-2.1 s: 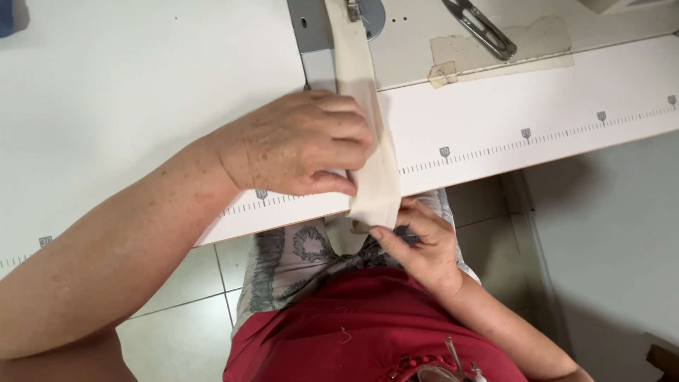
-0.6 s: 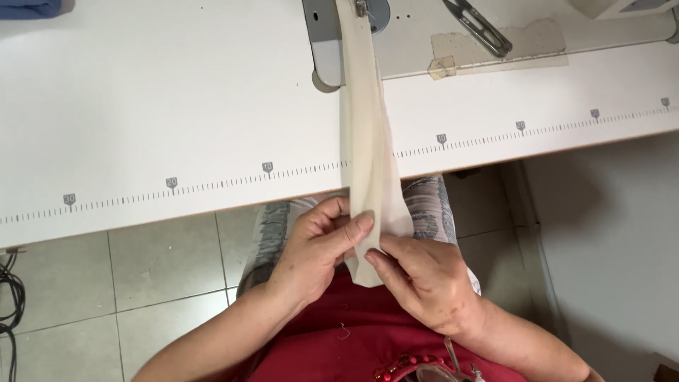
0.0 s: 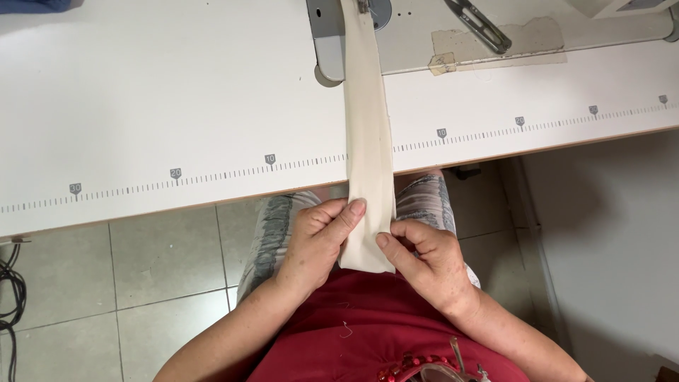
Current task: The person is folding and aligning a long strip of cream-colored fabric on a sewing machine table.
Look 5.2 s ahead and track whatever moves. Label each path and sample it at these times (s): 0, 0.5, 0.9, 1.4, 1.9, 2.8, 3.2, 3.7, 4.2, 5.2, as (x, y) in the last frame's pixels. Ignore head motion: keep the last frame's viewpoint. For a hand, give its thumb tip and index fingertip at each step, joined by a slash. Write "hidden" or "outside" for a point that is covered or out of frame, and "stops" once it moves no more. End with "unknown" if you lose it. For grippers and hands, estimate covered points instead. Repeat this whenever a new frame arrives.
long cream fabric strip: (368, 138) (370, 120) (376, 98) (374, 89) (365, 88) (363, 87) (364, 75) (362, 65) (362, 57) (359, 72)
left hand: (353, 208)/(360, 216) (359, 199)/(368, 228) (329, 162)/(382, 138) (346, 171)/(364, 112) (340, 212)/(363, 140) (337, 208)/(365, 140) (340, 185)/(360, 109) (340, 173)/(358, 96) (340, 159)/(355, 85) (343, 134)/(354, 55)
right hand: (381, 236)/(384, 245) (386, 203)/(396, 208) (389, 201)/(401, 195) (396, 194)/(404, 188) (396, 197)/(402, 176) (398, 187)/(389, 160) (395, 159)/(386, 131) (395, 142)/(382, 115) (390, 128)/(379, 103) (385, 99)/(372, 77)

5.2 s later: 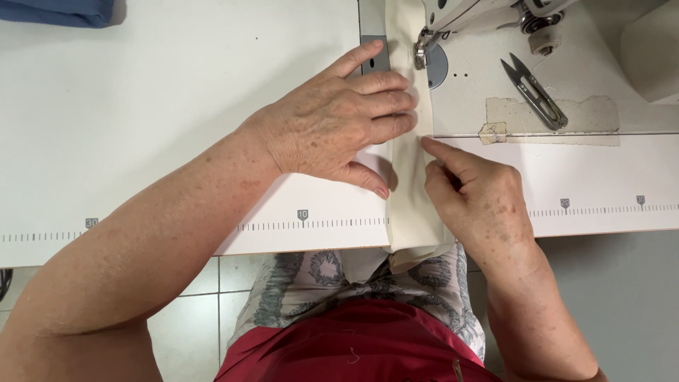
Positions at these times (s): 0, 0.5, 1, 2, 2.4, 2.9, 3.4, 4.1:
long cream fabric strip: (414, 138) (419, 142) (419, 143) (409, 146) (419, 174) (415, 183) (410, 225) (410, 221)
left hand: (388, 200)/(410, 119) (385, 226)/(403, 148) (384, 228)/(400, 156) (378, 205)/(400, 127) (384, 173)/(397, 109) (372, 294)/(359, 246) (396, 302)/(386, 318) (396, 292)/(398, 284)
right hand: (438, 171)/(425, 142) (438, 152)/(424, 124) (439, 136)/(420, 108) (422, 135)/(432, 91) (451, 245)/(473, 214) (412, 267)/(432, 252) (417, 328)/(406, 314) (431, 314)/(412, 315)

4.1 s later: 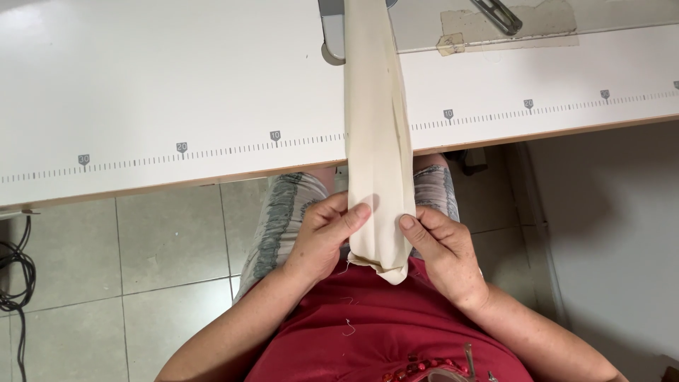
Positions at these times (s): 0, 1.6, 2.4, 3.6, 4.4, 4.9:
long cream fabric strip: (378, 133) (382, 73) stops
right hand: (404, 213)/(388, 219) (465, 108)/(484, 106) (466, 110)/(483, 106) (401, 183)/(422, 170) (444, 157)/(455, 145) (423, 191)/(428, 177)

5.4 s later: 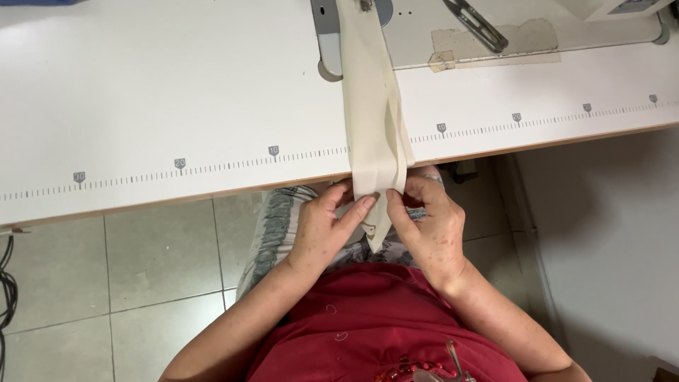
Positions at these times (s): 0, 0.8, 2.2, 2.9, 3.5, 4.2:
long cream fabric strip: (373, 117) (376, 120) (383, 124) (383, 96) (358, 26) outside
left hand: (374, 200)/(360, 186) (377, 203)/(375, 195) (374, 203)/(357, 203) (402, 212)/(412, 149) (382, 231)/(378, 165) (390, 198)/(378, 163)
right hand: (386, 192)/(403, 188) (377, 206)/(396, 193) (413, 211)/(417, 211) (408, 208)/(413, 206) (422, 75)/(395, 66) (399, 34)/(372, 39)

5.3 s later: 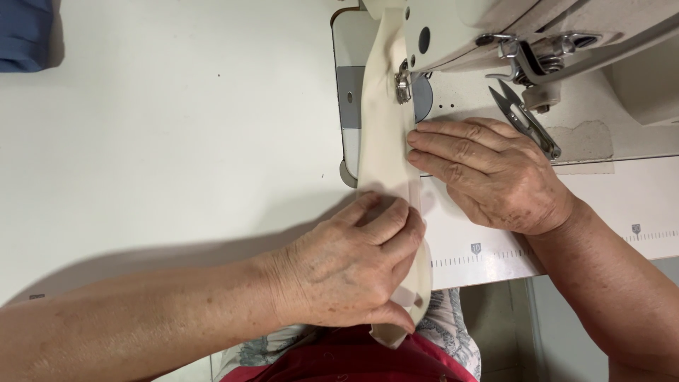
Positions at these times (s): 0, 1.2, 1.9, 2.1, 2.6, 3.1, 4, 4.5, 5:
long cream fabric strip: (386, 164) (383, 164) (382, 168) (380, 172) (395, 214) (400, 235) (395, 258) stops
left hand: (417, 339)/(408, 231) (418, 278)/(410, 158) (416, 264)/(401, 158) (414, 264)/(404, 158) (414, 265)/(416, 156) (445, 373)/(412, 299) (390, 372)/(416, 346) (382, 359)/(422, 334) (386, 373)/(422, 340)
right hand: (436, 166)/(409, 159) (438, 161)/(411, 146) (482, 134)/(440, 138) (466, 140)/(434, 141) (458, 305)/(449, 297) (401, 321)/(400, 297) (403, 352)/(406, 334) (409, 358)/(412, 335) (423, 342)/(416, 344)

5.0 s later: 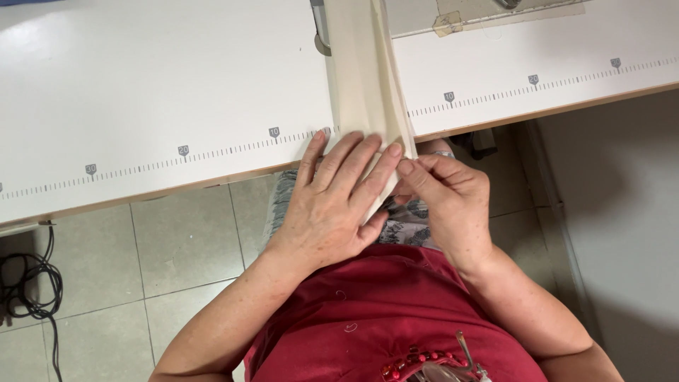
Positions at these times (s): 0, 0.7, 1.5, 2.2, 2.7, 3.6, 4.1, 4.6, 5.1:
long cream fabric strip: (368, 90) (363, 79) (350, 58) (354, 60) (357, 65) (363, 66) (366, 65) stops
left hand: (382, 215)/(397, 153) (389, 182)/(392, 167) (379, 170)/(359, 127) (352, 151)/(350, 129) (355, 157)/(353, 140) (377, 188)/(354, 148) (381, 185)/(357, 159) (380, 202)/(374, 180) (374, 197)/(375, 177)
right hand: (403, 165)/(399, 172) (407, 141)/(408, 148) (374, 140)/(379, 125) (385, 146)/(394, 132) (386, 163)/(414, 132) (402, 170)/(433, 190) (411, 166)/(443, 191) (415, 164)/(438, 172) (402, 168)/(404, 157)

